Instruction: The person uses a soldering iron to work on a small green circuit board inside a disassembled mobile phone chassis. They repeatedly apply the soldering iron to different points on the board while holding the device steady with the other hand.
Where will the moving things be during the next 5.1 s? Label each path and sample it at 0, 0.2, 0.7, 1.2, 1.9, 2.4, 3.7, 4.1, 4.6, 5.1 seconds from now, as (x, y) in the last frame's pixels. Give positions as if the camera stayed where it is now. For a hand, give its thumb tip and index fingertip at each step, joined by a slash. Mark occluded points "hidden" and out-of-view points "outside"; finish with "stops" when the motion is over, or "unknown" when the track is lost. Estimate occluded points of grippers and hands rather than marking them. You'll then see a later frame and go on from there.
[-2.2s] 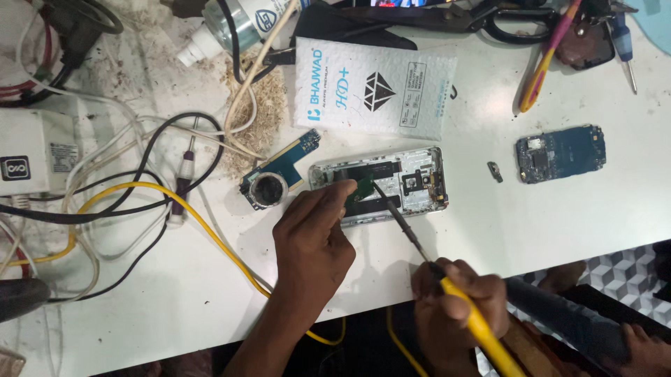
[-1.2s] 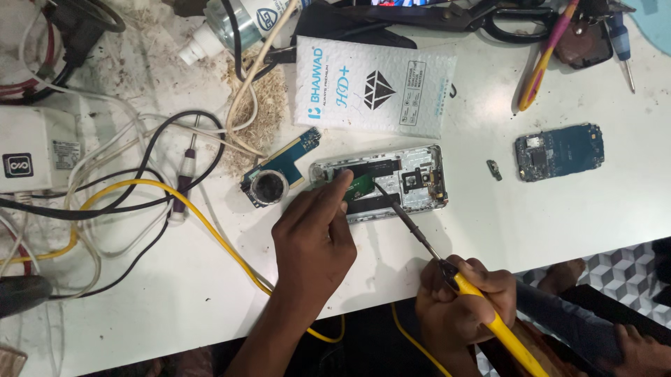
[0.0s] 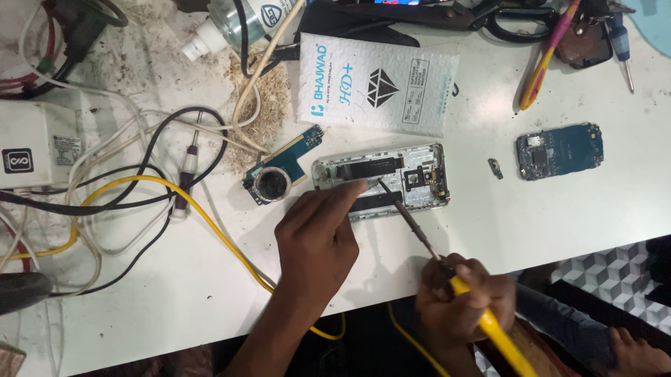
yellow-handled soldering iron: (455, 282) (469, 280) (452, 288) (461, 290) (464, 291) (469, 294) (430, 294) (456, 292) (452, 289) (494, 260)
left hand: (338, 204)/(356, 181) (346, 204)/(360, 189) (338, 217)/(356, 186) (347, 214)/(359, 185) stops
right hand: (476, 277)/(464, 280) (497, 309)/(481, 278) (467, 280)/(467, 285) (474, 279)/(452, 278) (469, 276)/(485, 265) (475, 298)/(485, 282) (417, 281)/(431, 302) (474, 275)/(468, 275) (477, 256)/(460, 281) (518, 223)/(492, 250)

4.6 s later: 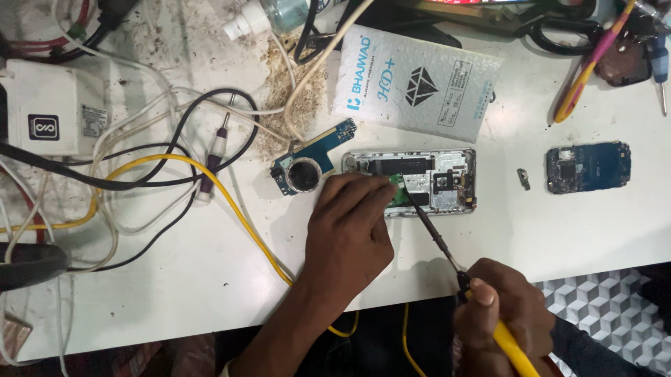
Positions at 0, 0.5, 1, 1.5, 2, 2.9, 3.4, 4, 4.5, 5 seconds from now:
yellow-handled soldering iron: (470, 293) (516, 268) (521, 257) (520, 257) (520, 257) (570, 259) (531, 247) (521, 256) (509, 257) (507, 254)
small green circuit board: (396, 191) (397, 195) (403, 186) (399, 186) (397, 186) (398, 193) (401, 183) (392, 178) (398, 177) (399, 178)
left hand: (373, 208)/(391, 187) (374, 211)/(393, 187) (391, 206)/(387, 182) (393, 203)/(384, 175) (393, 204)/(382, 176) (388, 209)/(383, 183) (389, 197)/(387, 183) (380, 206)/(376, 166) (380, 198)/(379, 167) (387, 201)/(381, 175)
right hand: (499, 263)/(477, 286) (546, 234)/(513, 258) (577, 246)/(524, 257) (564, 237)/(515, 251) (541, 239)/(540, 233) (624, 314)/(564, 257) (598, 263)/(528, 238) (569, 252)/(512, 251) (551, 251)/(503, 250) (532, 236)/(519, 253)

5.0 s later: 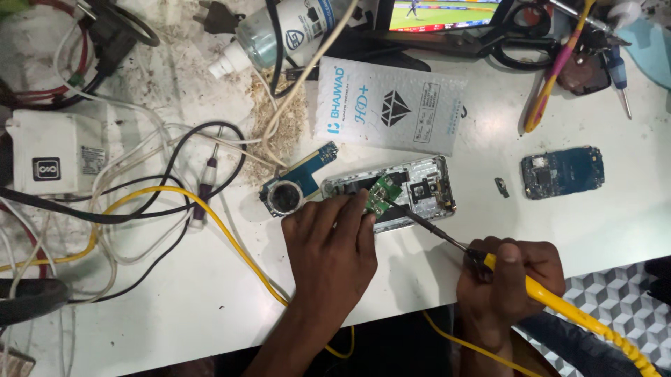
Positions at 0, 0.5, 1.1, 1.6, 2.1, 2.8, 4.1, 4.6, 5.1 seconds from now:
yellow-handled soldering iron: (491, 262) (487, 257) (499, 259) (532, 250) (524, 247) (521, 243) (521, 245) (514, 248) (508, 252)
small green circuit board: (382, 195) (380, 194) (380, 207) (383, 210) (387, 205) (383, 202) (389, 201) (386, 197) (385, 203)
left hand: (372, 217)/(365, 193) (363, 220)/(369, 204) (367, 221)/(367, 197) (374, 223)/(368, 220) (399, 219)/(372, 194) (389, 218)/(374, 196) (372, 214)/(378, 189) (373, 211)/(365, 183) (367, 210)/(368, 184)
right hand: (511, 242)/(503, 260) (506, 241)/(502, 249) (532, 250)/(516, 260) (586, 290)/(554, 249) (585, 283)/(551, 235) (586, 270)/(544, 230) (587, 272)/(539, 233) (575, 270)/(526, 240) (565, 265)/(515, 244)

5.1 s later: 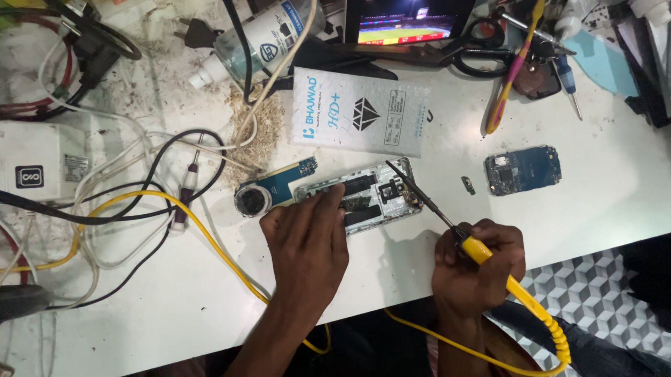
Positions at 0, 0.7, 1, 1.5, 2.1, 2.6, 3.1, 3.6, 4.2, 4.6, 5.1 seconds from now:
yellow-handled soldering iron: (473, 247) (460, 260) (459, 261) (458, 258) (458, 258) (455, 264) (455, 268) (455, 264) (454, 266) stops
right hand: (522, 255)/(480, 240) (478, 246)/(479, 254) (478, 247)/(481, 257) (476, 242)/(478, 256) (478, 239)/(479, 255) (472, 246)/(473, 261) (478, 246)/(473, 256) (483, 258)/(474, 256) (479, 251)/(471, 256) stops

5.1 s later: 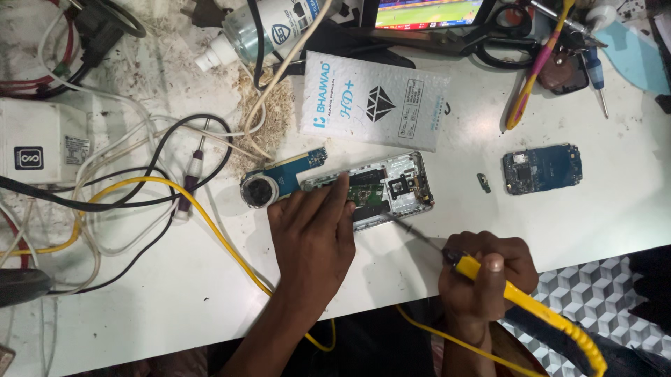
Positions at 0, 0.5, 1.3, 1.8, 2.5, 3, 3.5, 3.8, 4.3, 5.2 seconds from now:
yellow-handled soldering iron: (467, 266) (467, 259) (469, 258) (472, 260) (475, 253) (473, 253) (493, 243) (487, 248) (479, 258) (471, 258)
small green circuit board: (365, 196) (366, 197) (365, 195) (367, 196) (367, 195) (366, 194) (370, 220) (368, 211) (364, 195) (367, 194)
left hand: (351, 207)/(344, 175) (352, 209)/(344, 177) (352, 210)/(344, 176) (352, 210)/(347, 178) (352, 211)/(348, 179) (351, 210)/(347, 178) (346, 218)/(360, 207) (353, 208)/(350, 183) stops
right hand: (493, 250)/(485, 253) (493, 247)/(480, 255) (487, 234)/(484, 252) (499, 244)/(488, 253) (513, 258)/(493, 242) (507, 260)/(492, 242) (518, 267)/(502, 239) (536, 271)/(496, 244) (521, 272)/(489, 248) (512, 282)/(481, 249)

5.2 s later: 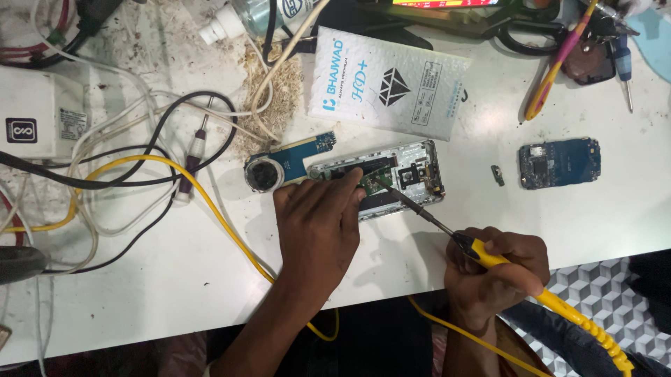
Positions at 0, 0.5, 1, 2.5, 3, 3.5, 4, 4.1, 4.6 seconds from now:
yellow-handled soldering iron: (481, 252) (470, 265) (462, 276) (477, 231) (546, 192) (520, 178) (508, 179) stops
left hand: (361, 192)/(359, 172) (356, 196)/(362, 177) (347, 202)/(359, 181) (363, 208)/(348, 179) (362, 212)/(347, 179) (356, 209)/(348, 181) stops
right hand: (526, 279)/(492, 244) (503, 288)/(488, 253) (496, 278)/(477, 275) (484, 219)/(490, 232) (603, 218)/(556, 186) (561, 160)/(530, 169) (550, 164)/(518, 170) (549, 162)/(519, 171) (534, 162)/(512, 171)

